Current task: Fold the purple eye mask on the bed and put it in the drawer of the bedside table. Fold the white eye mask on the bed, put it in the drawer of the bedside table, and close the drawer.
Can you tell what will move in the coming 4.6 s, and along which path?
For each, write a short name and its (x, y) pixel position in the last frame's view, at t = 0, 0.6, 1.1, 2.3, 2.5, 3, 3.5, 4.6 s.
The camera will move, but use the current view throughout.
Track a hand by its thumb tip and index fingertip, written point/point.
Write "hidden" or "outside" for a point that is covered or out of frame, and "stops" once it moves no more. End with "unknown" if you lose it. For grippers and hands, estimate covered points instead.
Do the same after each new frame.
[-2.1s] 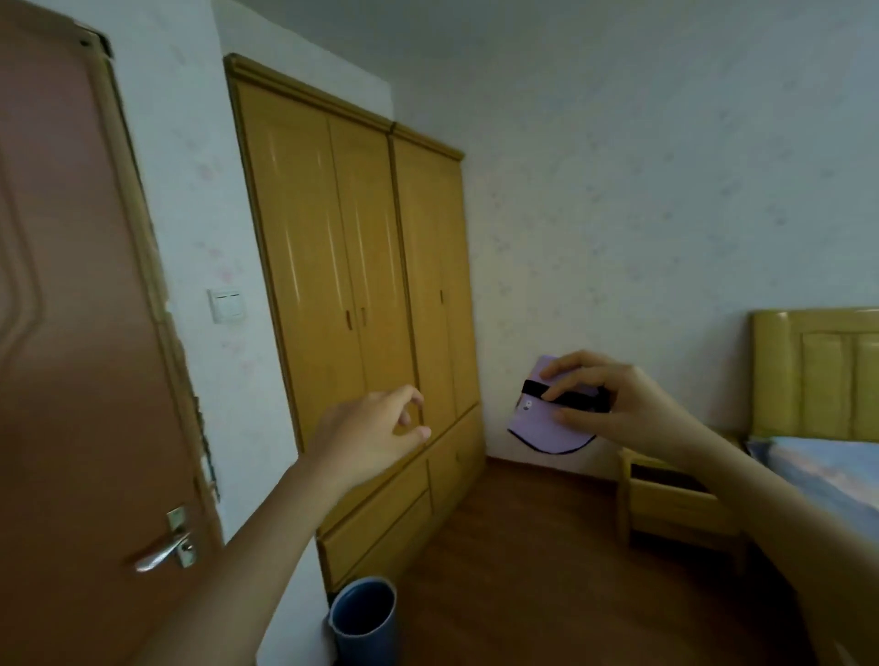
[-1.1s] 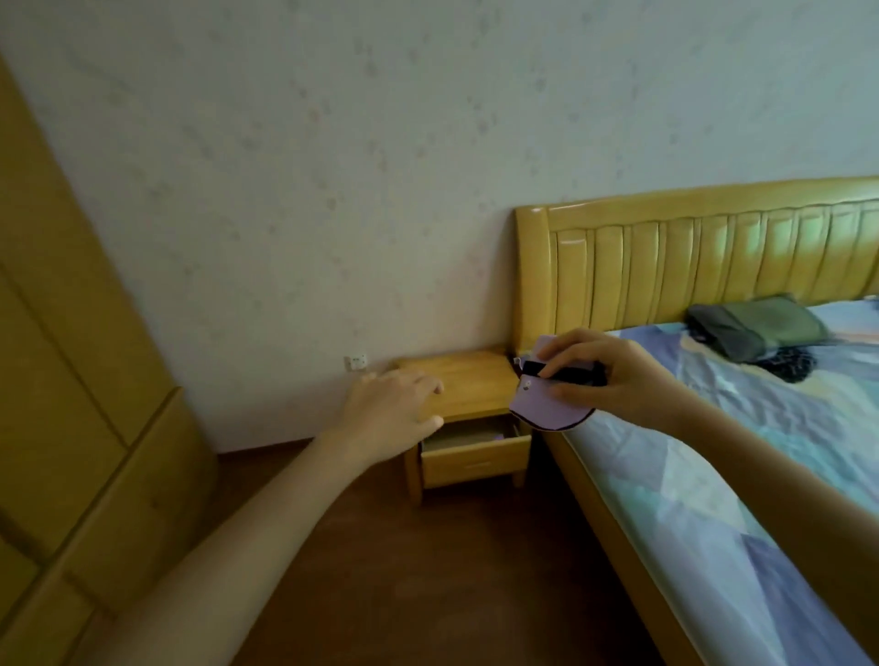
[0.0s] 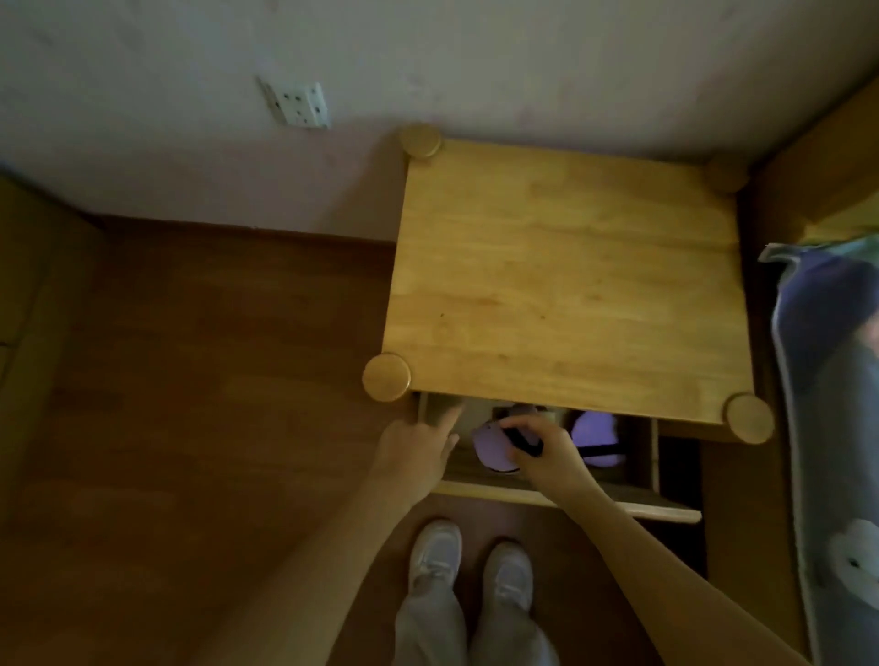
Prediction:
purple eye mask: (505, 442) (462, 432) (459, 424) hidden hidden hidden hidden hidden
left hand: (459, 425)/(467, 383) (432, 430)/(450, 394) (436, 432)/(444, 405) unknown
right hand: (511, 449)/(498, 426) (462, 459)/(447, 427) (458, 451)/(451, 433) unknown

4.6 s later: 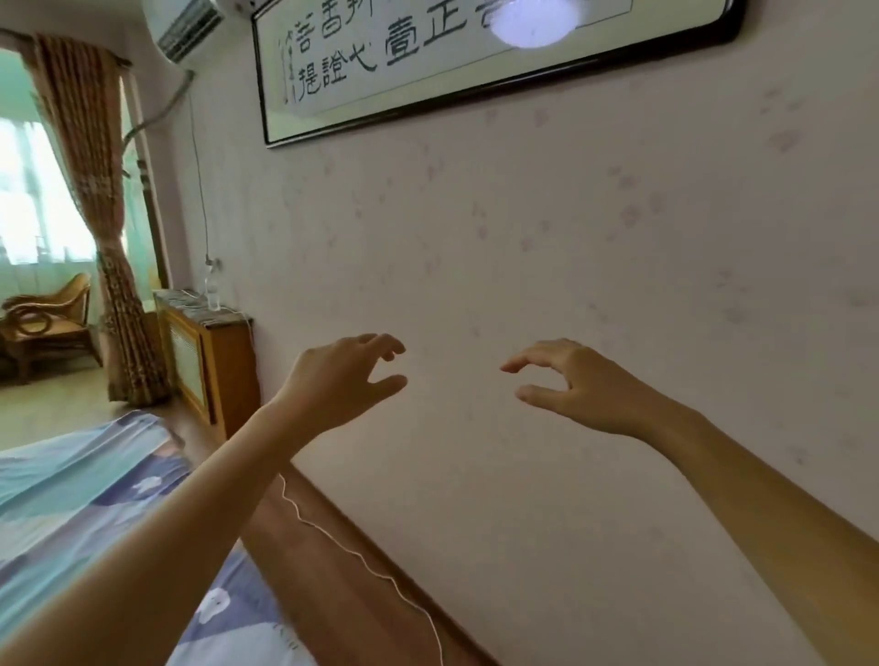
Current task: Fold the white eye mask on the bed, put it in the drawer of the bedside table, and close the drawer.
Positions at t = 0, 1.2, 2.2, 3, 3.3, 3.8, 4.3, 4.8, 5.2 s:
left hand: (409, 376)/(406, 344) (285, 262)/(273, 242) (162, 245)/(151, 241) (36, 259)/(19, 254) outside outside outside outside outside
right hand: (515, 387)/(498, 366) (315, 258)/(306, 247) (192, 241)/(187, 243) (68, 253)/(57, 252) (11, 249)/outside outside outside outside outside

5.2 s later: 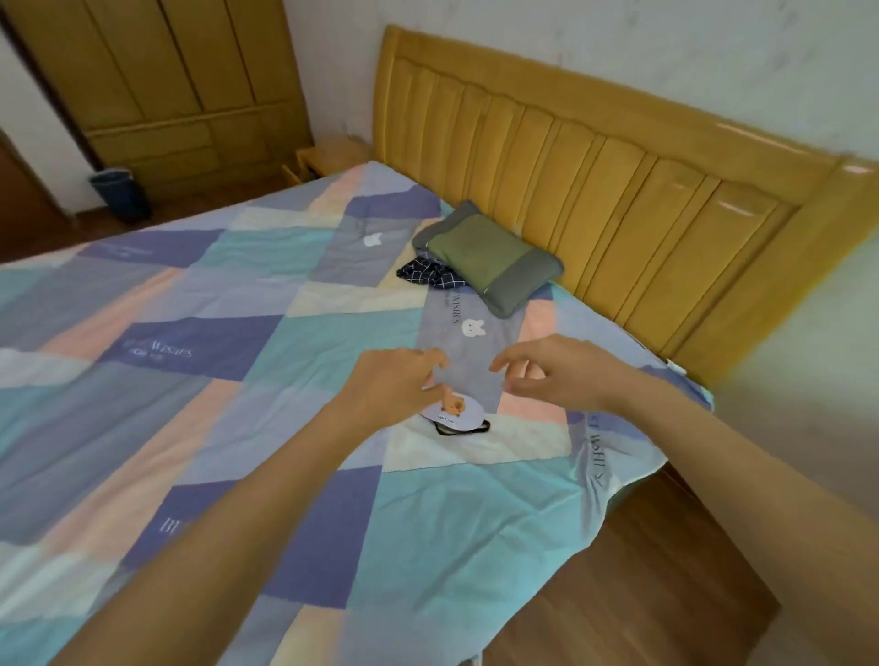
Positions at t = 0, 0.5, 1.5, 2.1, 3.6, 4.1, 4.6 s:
white eye mask with orange print: (455, 412) (455, 412) (463, 308) (474, 171) (396, 104) (371, 109) (360, 106)
left hand: (449, 379)/(448, 359) (458, 375)/(465, 354) (473, 279)/(463, 258) (488, 153)/(475, 153) (408, 91)/(383, 88) (384, 97)/(362, 91) (368, 102)/(344, 94)
right hand: (503, 379)/(489, 370) (487, 354)/(478, 354) (465, 297)/(470, 292) (484, 154)/(476, 135) (441, 188)/(432, 166) (428, 166)/(426, 161) (419, 131)/(436, 155)

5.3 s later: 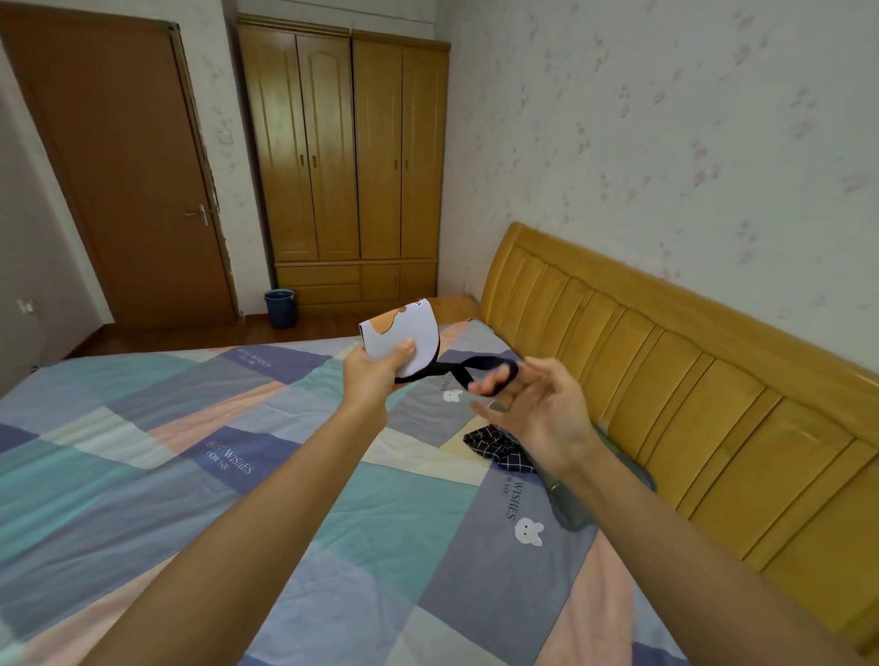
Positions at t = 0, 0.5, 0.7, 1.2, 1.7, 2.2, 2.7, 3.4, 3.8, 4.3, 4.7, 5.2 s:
white eye mask with orange print: (402, 339) (440, 343) (453, 365) (473, 376) (460, 362) (444, 356) (422, 383) hidden hidden hidden hidden hidden
left hand: (410, 340)/(391, 334) (445, 345)/(431, 330) (454, 369)/(450, 344) (467, 366)/(476, 355) (458, 349)/(446, 332) (422, 321)/(430, 318) (315, 377)/(306, 378) unknown
right hand: (513, 366)/(487, 383) (455, 395)/(479, 339) (461, 383)/(483, 336) (462, 388)/(478, 328) (467, 380)/(478, 333) (440, 369)/(439, 328) (423, 392)/(409, 360) unknown

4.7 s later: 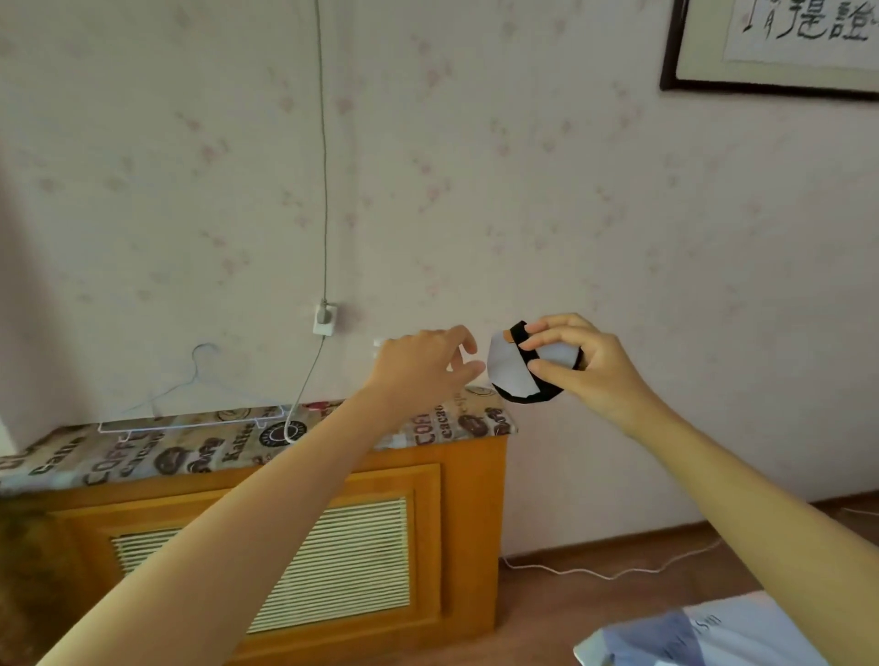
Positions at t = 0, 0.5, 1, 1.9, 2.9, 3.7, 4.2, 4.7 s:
white eye mask with orange print: (530, 363) (517, 308) (607, 268) (769, 266) outside outside outside outside
left hand: (483, 356)/(472, 346) (476, 306)/(474, 304) (564, 268)/(562, 269) (740, 256)/(742, 258) outside outside outside outside
right hand: (533, 364)/(520, 350) (519, 310)/(511, 299) (606, 273)/(601, 265) (766, 268)/(769, 258) outside outside outside outside

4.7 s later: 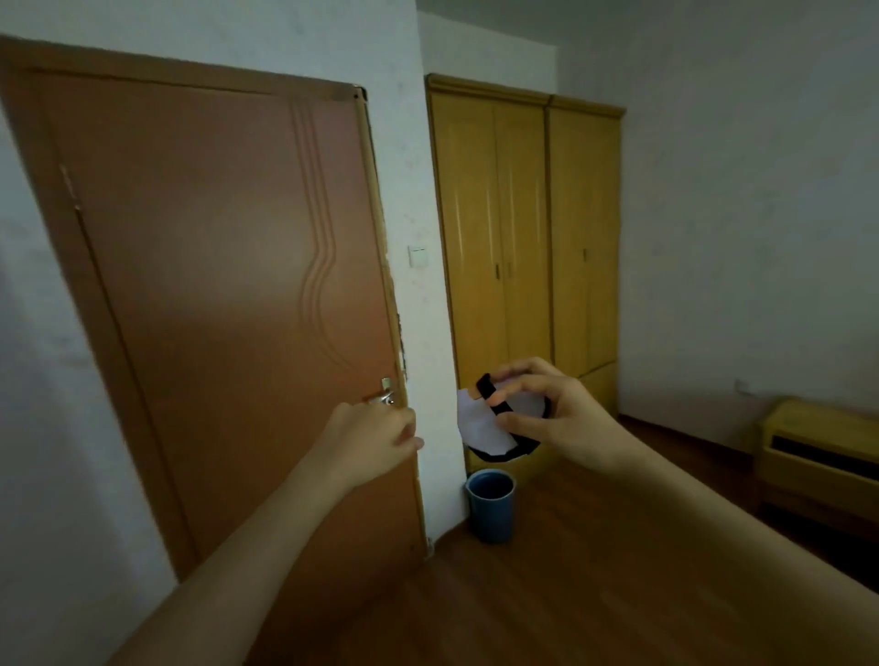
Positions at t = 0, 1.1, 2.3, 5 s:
white eye mask with orange print: (500, 419) (702, 310) (839, 353) hidden
left hand: (426, 432)/(413, 429) (676, 311)/(669, 315) (824, 340)/(827, 342) (828, 469)/(824, 473)
right hand: (499, 419)/(488, 405) (703, 308)/(696, 304) (840, 354)/(834, 347) (841, 475)/(843, 479)

